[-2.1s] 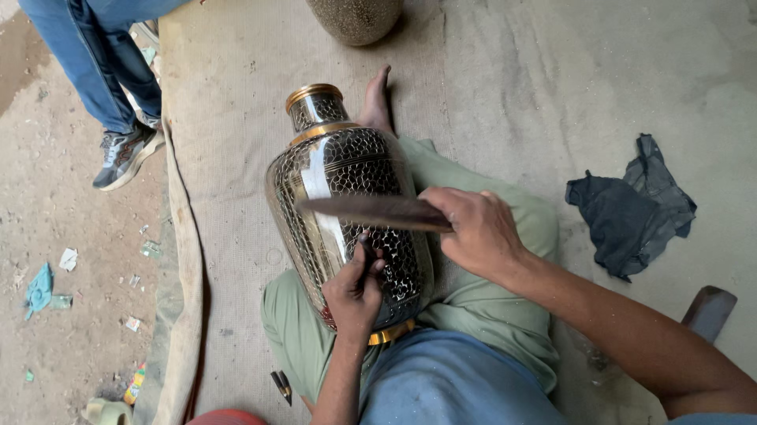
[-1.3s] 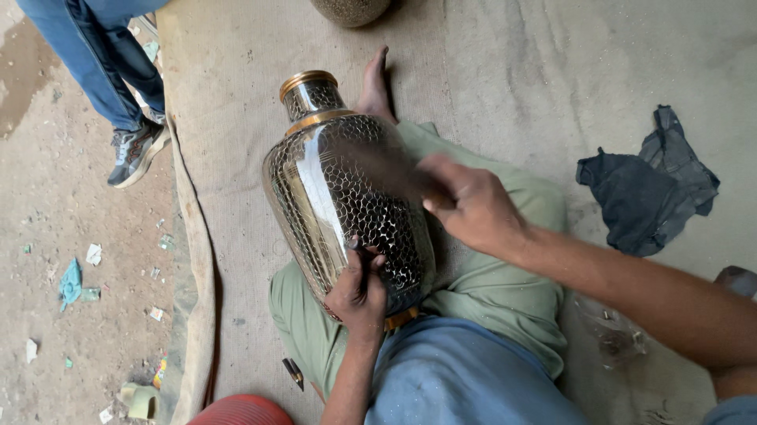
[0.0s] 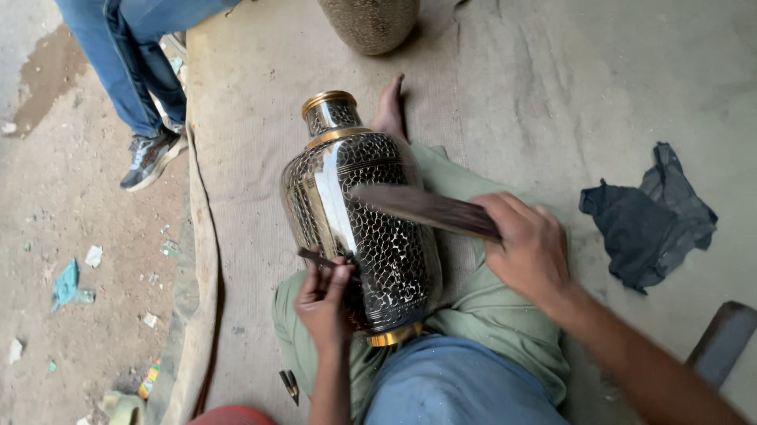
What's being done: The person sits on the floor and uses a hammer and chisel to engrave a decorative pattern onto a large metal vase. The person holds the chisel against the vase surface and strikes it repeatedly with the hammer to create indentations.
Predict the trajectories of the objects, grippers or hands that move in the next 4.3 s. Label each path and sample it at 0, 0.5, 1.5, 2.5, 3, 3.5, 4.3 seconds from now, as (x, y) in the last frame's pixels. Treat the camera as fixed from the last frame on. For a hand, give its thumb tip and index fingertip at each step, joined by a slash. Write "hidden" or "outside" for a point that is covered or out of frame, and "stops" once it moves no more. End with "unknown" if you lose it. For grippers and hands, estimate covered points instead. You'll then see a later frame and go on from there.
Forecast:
wooden mallet stick: (432, 211) (451, 241) (457, 226) (453, 226) (482, 219) (461, 230) (467, 196)
small metal chisel: (317, 259) (392, 215) (413, 235) (414, 236) (418, 235) (417, 235) (404, 228)
large black engraved vase with gold rims: (360, 224) (360, 224) (367, 214) (371, 212) stops
left hand: (343, 270)/(319, 250) (395, 242)/(394, 206) (397, 254)/(418, 227) (390, 254)/(418, 227) (396, 252)/(422, 226) (397, 252)/(423, 227) (387, 248)/(403, 232)
right hand: (491, 231)/(477, 201) (456, 278)/(472, 246) (475, 260)/(485, 237) (467, 258)/(475, 233) (463, 259)/(471, 238) (474, 264)/(482, 243) (468, 235)/(474, 211)

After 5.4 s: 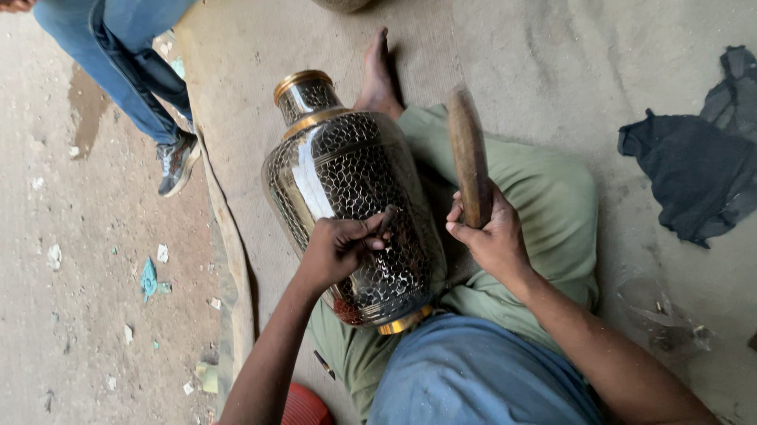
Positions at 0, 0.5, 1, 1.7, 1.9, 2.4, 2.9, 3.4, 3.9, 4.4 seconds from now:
wooden mallet stick: (470, 162) (422, 210) (497, 144) (412, 187) (418, 196) (416, 207) (361, 194) (354, 184) (356, 158) (349, 173)
small metal chisel: (387, 220) (385, 226) (384, 217) (386, 220) (387, 220) (340, 235) (339, 239) (340, 235) stops
large black engraved vase with gold rims: (352, 208) (352, 206) (352, 206) (352, 207) (350, 208) (333, 216) (323, 223) (323, 223) (322, 223) (317, 224)
left hand: (381, 241)/(388, 226) (378, 240)/(389, 220) (377, 237)/(385, 211) (382, 241)/(385, 233) (379, 241)/(388, 217) (354, 250)/(337, 230) (346, 253)/(331, 229) stops
right hand: (450, 220)/(459, 194) (466, 232)/(459, 212) (450, 198)/(464, 172) (451, 225)/(448, 206) (456, 232)/(458, 206) (457, 233)/(447, 203) (415, 191)/(375, 174) (407, 193)/(377, 175) (386, 188)/(378, 161) (363, 186)/(347, 166)

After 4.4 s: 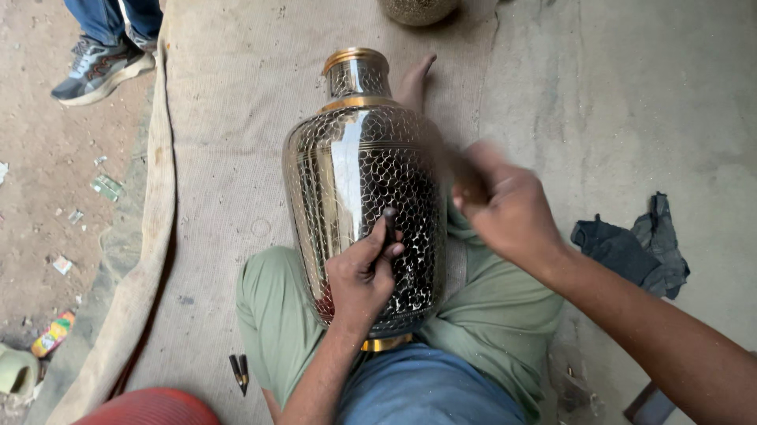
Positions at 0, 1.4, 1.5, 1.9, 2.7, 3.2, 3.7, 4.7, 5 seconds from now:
wooden mallet stick: (452, 168) (489, 132) (452, 181) (450, 146) (444, 164) (447, 193) (457, 192) (429, 113) (431, 178)
small metal chisel: (389, 224) (389, 217) (388, 217) (386, 216) (391, 215) (394, 217) (387, 213) (389, 213) (398, 211)
left hand: (384, 247)/(388, 214) (391, 234)/(389, 205) (391, 231)/(391, 206) (393, 233)/(388, 208) (397, 231)/(392, 203) (391, 236)/(399, 213) (391, 230)/(391, 203) (395, 229)/(390, 202) (395, 230)/(401, 200)
right hand: (459, 186)/(455, 160) (492, 188)/(504, 166) (497, 192)/(475, 163) (489, 175)/(482, 148) (493, 200)/(483, 177) (512, 213)/(498, 194) (522, 214)/(502, 182) (477, 176)/(479, 149) (502, 202)/(481, 177)

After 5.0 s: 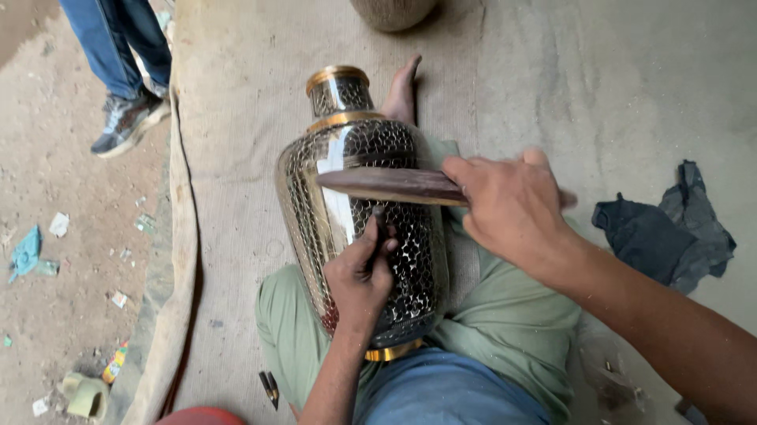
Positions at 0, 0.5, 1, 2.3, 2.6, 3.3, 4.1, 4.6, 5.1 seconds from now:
wooden mallet stick: (408, 187) (405, 178) (420, 180) (443, 348) (443, 348) (443, 348) (474, 312) (496, 287) (529, 291)
small metal chisel: (380, 223) (372, 221) (360, 218) (473, 304) (474, 310) (479, 327) (283, 296) (321, 286) (404, 299)
left hand: (380, 242)/(379, 212) (379, 233)/(373, 206) (378, 233)/(359, 203) (315, 375)/(318, 368) (254, 380)/(240, 384) (374, 398)/(358, 375) (294, 307)/(291, 283) (340, 312)/(321, 273) (387, 323)/(402, 287)
right hand: (479, 202)/(454, 180) (461, 176)/(437, 158) (494, 210)/(469, 174) (486, 311)/(489, 301) unknown

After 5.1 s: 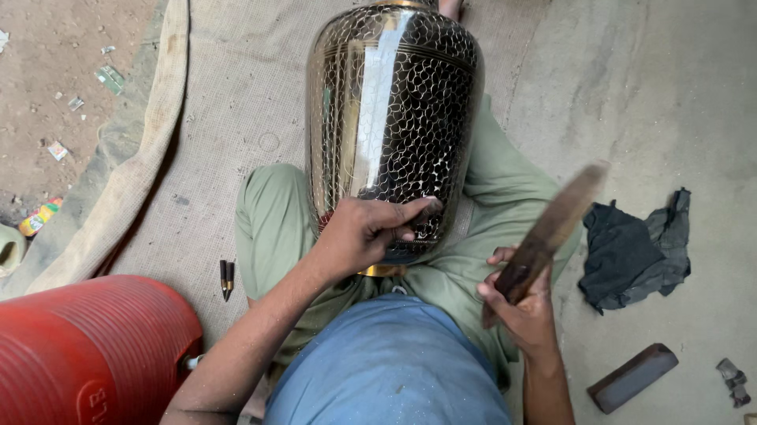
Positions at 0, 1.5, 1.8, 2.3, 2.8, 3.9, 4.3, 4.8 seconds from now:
wooden mallet stick: (544, 242) (544, 194) (475, 213) (552, 165) (460, 215) (480, 198) (452, 206) (514, 172)
small metal chisel: (426, 211) (420, 217) (418, 222) (416, 219) (401, 218) (404, 216) (404, 218) (395, 216)
large black engraved vase with gold rims: (394, 124) (386, 134) (386, 134) (384, 136) (383, 137) (378, 133) stops
left hand: (396, 233)/(430, 197) (379, 235)/(420, 204) (380, 237)/(414, 214) (377, 238)/(411, 209) (375, 233)/(401, 218) (368, 230)/(396, 208) (367, 228)/(394, 213) (367, 226)/(385, 210)
right hand: (484, 284)/(512, 248) (508, 242)/(519, 213) (507, 236)/(513, 207) (500, 231)/(507, 202) (500, 239)/(498, 210) (494, 226)/(505, 202) (494, 220)/(494, 191) (491, 230)/(483, 198)

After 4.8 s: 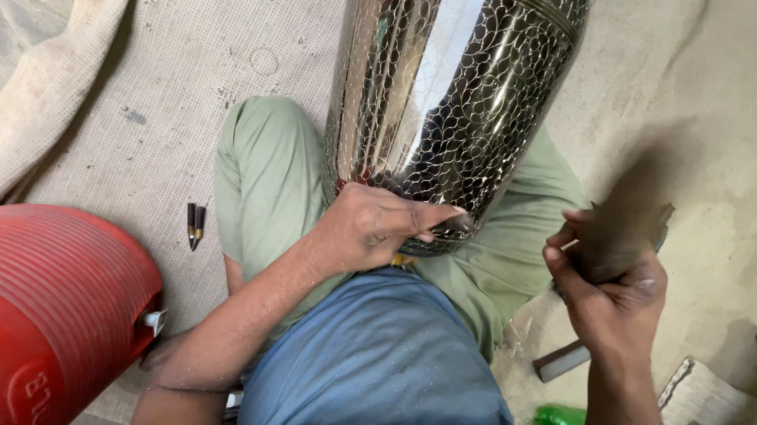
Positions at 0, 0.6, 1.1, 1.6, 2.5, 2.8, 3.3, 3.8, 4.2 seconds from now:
wooden mallet stick: (627, 213) (578, 213) (643, 200) (504, 225) (525, 214) (622, 205) (496, 222) (524, 208) (483, 219)
small metal chisel: (457, 223) (454, 216) (451, 219) (447, 220) (438, 221) (437, 217) (430, 217) (423, 218) (417, 216)
large black engraved vase with gold rims: (447, 106) (441, 101) (438, 100) (436, 95) (429, 88) (428, 89) (424, 86) (414, 85) (418, 77)
left hand: (415, 225)/(449, 215) (410, 224)/(452, 206) (403, 229)/(449, 205) (402, 227)/(434, 211) (393, 226)/(431, 204) (391, 227)/(427, 204) (393, 224)/(419, 209) (380, 226)/(416, 202) (387, 229)/(412, 205)
right hand: (554, 255)/(563, 222) (551, 247)/(567, 221) (543, 242)/(561, 211) (537, 243)/(543, 210) (540, 235)/(557, 207) (534, 236)/(546, 201) (540, 233)/(533, 203) (530, 227)/(547, 203) (524, 236)/(528, 198)

